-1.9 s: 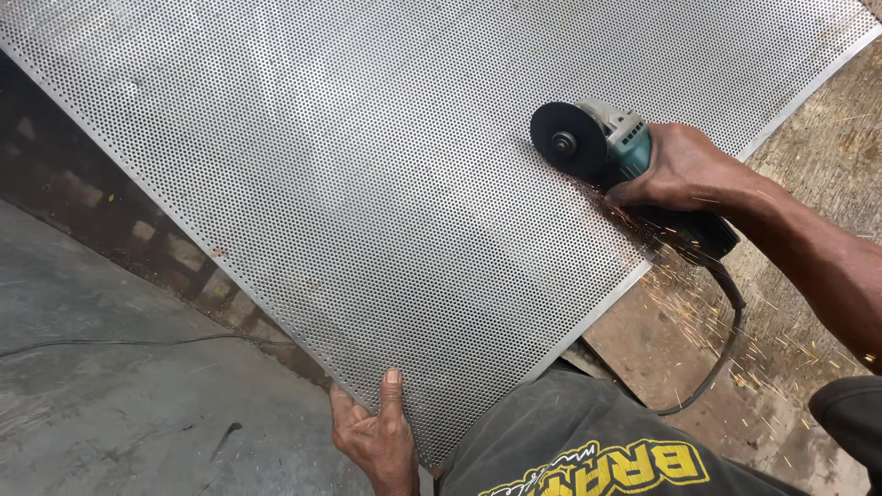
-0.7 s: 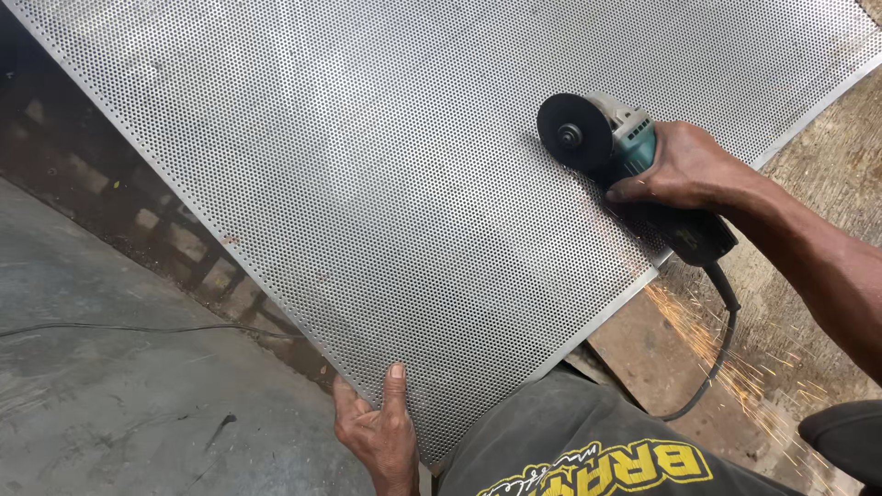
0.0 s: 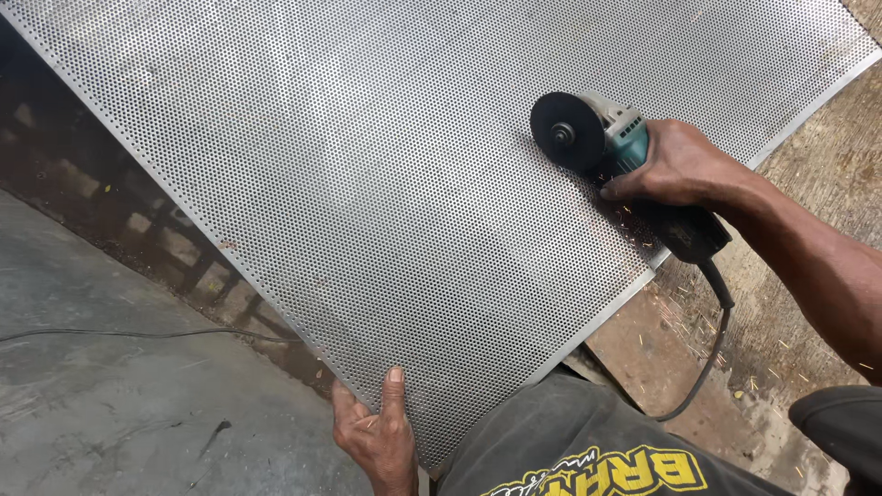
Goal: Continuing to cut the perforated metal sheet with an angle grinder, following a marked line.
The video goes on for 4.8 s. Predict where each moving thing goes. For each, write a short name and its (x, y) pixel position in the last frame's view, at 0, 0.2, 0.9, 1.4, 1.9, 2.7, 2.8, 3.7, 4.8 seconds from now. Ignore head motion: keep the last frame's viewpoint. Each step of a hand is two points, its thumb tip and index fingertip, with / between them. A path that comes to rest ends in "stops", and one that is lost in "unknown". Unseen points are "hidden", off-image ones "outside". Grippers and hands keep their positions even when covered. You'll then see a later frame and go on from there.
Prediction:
teal and black angle grinder: (626, 152) (621, 146) (621, 148) (620, 142) (614, 136) (612, 132) (610, 130) (606, 126) (603, 122)
right hand: (607, 195)/(616, 160) (604, 190)/(609, 156) (604, 191)/(616, 152) (601, 187)/(612, 149) (597, 179)/(605, 145) (596, 175)/(603, 139) (593, 175)/(603, 134) (589, 171)/(597, 134) (596, 163)/(599, 132)

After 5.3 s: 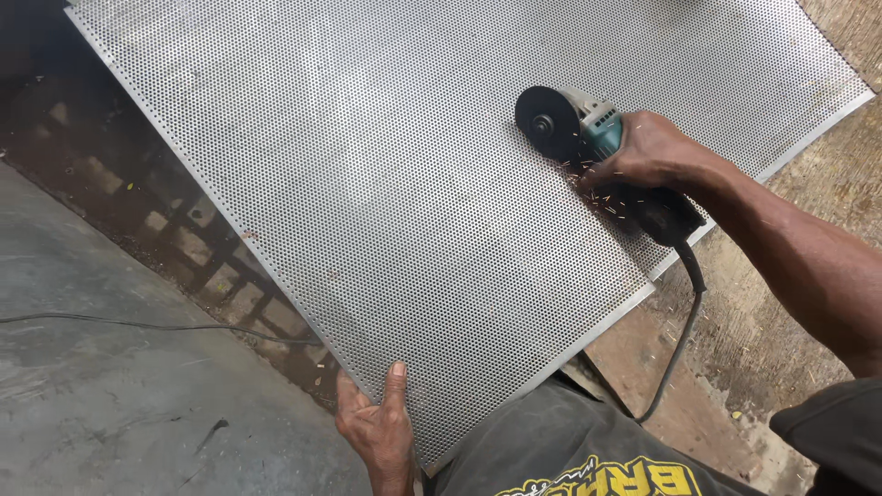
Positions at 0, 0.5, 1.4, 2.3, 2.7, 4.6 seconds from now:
teal and black angle grinder: (604, 143) (644, 98) (598, 128) (593, 131) (591, 133) hidden
perforated metal sheet: (448, 156) (461, 149) (451, 150) (454, 145) (455, 137) (197, 46)
left hand: (399, 364)/(354, 348) (396, 363)/(351, 350) (397, 365)/(352, 351) (397, 365)/(355, 352) (393, 362)/(364, 351) (149, 399)/(297, 346)
right hand: (584, 185)/(598, 152) (620, 135)/(628, 122) (581, 166)/(589, 138) (580, 171)/(587, 142) (571, 172)/(593, 153) unknown

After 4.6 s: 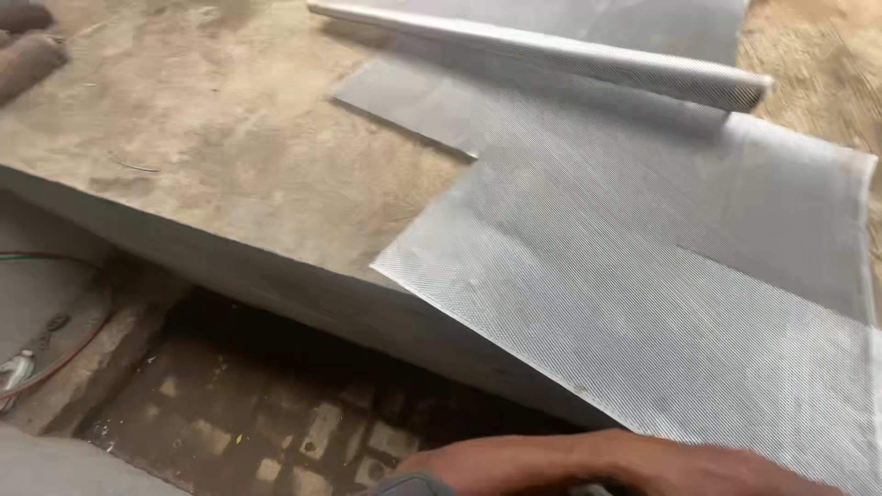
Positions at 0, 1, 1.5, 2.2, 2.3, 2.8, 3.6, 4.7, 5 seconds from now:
teal and black angle grinder: hidden outside (834, 254) (811, 268) (809, 269) (804, 264) (797, 251) stops
perforated metal sheet: (634, 241) (722, 217) (693, 221) (672, 232) (669, 232) (659, 231) (654, 230) stops
left hand: outside/(801, 455) (637, 359)/(644, 347) (663, 373)/(648, 306) (656, 396)/(637, 322) stops

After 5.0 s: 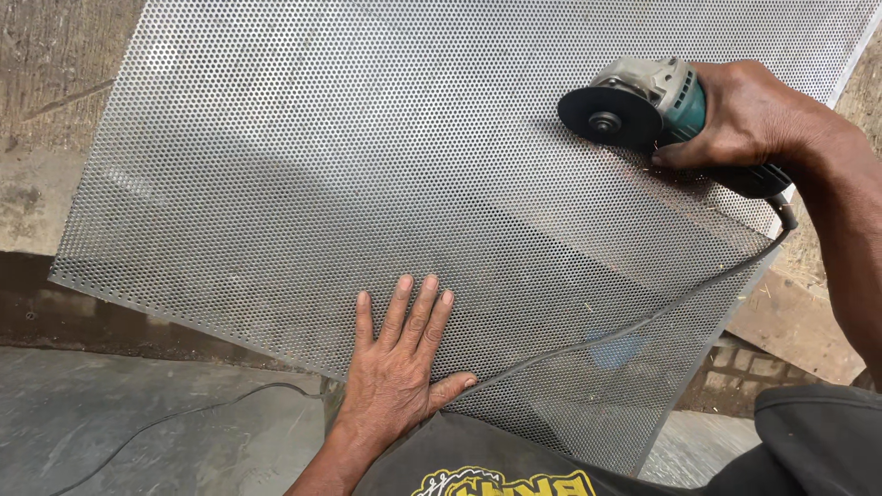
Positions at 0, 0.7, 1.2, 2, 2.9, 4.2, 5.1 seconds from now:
teal and black angle grinder: (681, 113) (676, 114) (667, 104) (662, 103) (667, 108) (658, 104) (636, 83)
right hand: (664, 164)/(647, 99) (664, 164)/(645, 104) (648, 156)/(633, 96) (644, 151)/(629, 95) (650, 157)/(637, 102) (640, 154)/(630, 100) (622, 138)/(612, 82)

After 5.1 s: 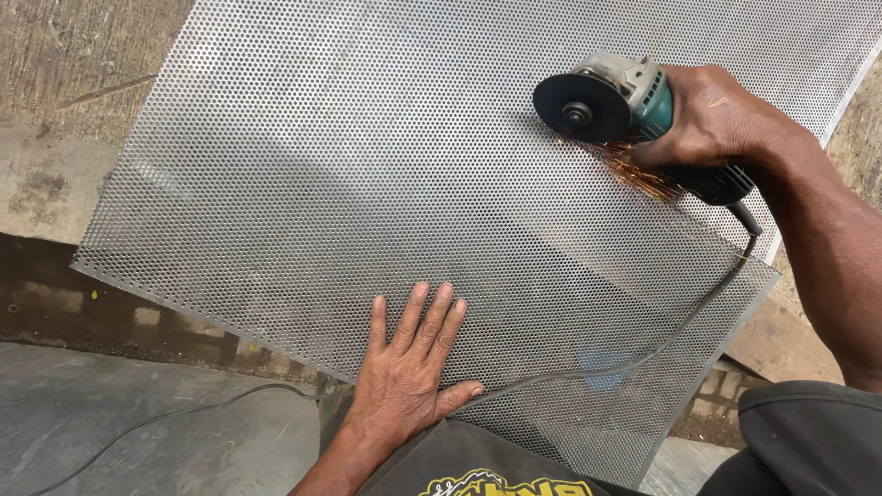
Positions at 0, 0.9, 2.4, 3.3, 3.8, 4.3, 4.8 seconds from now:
teal and black angle grinder: (649, 114) (645, 122) (652, 128) (649, 123) (649, 125) (672, 133) (657, 122)
perforated metal sheet: (475, 154) (490, 156) stops
right hand: (634, 164)/(625, 111) (628, 167)/(625, 113) (635, 174)/(632, 118) (635, 169)/(630, 112) (642, 168)/(630, 113) (650, 177)/(646, 118) (635, 168)/(632, 108)

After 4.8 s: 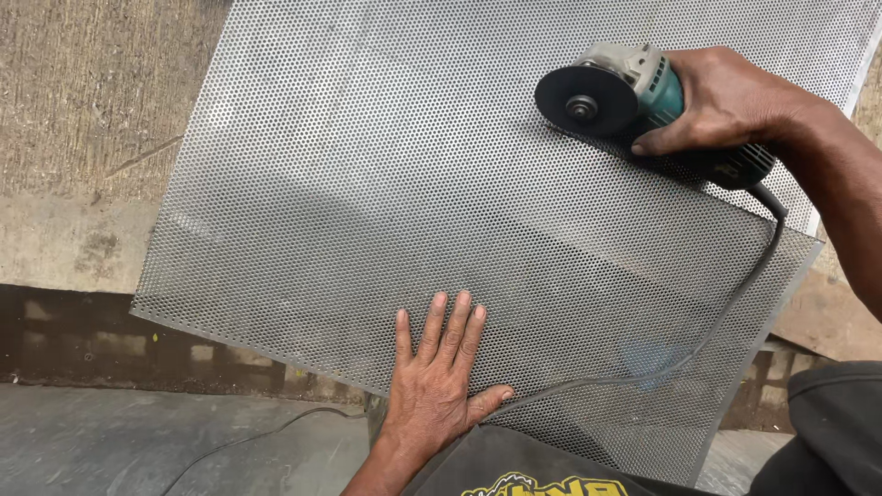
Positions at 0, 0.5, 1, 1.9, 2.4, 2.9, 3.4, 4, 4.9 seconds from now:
teal and black angle grinder: (657, 103) (650, 107) (645, 104) (644, 102) (636, 100) (635, 96) (630, 90) (617, 82) (618, 82)
perforated metal sheet: (496, 161) (493, 161) (491, 160) (491, 157) (487, 158) (484, 156) (482, 154) stops
right hand: (642, 153)/(631, 94) (636, 155)/(627, 98) (633, 156)/(621, 101) (628, 153)/(622, 102) (625, 146)/(613, 95) (625, 145)/(610, 90) (620, 141)/(606, 89) (608, 135)/(600, 85) (615, 136)/(596, 81)

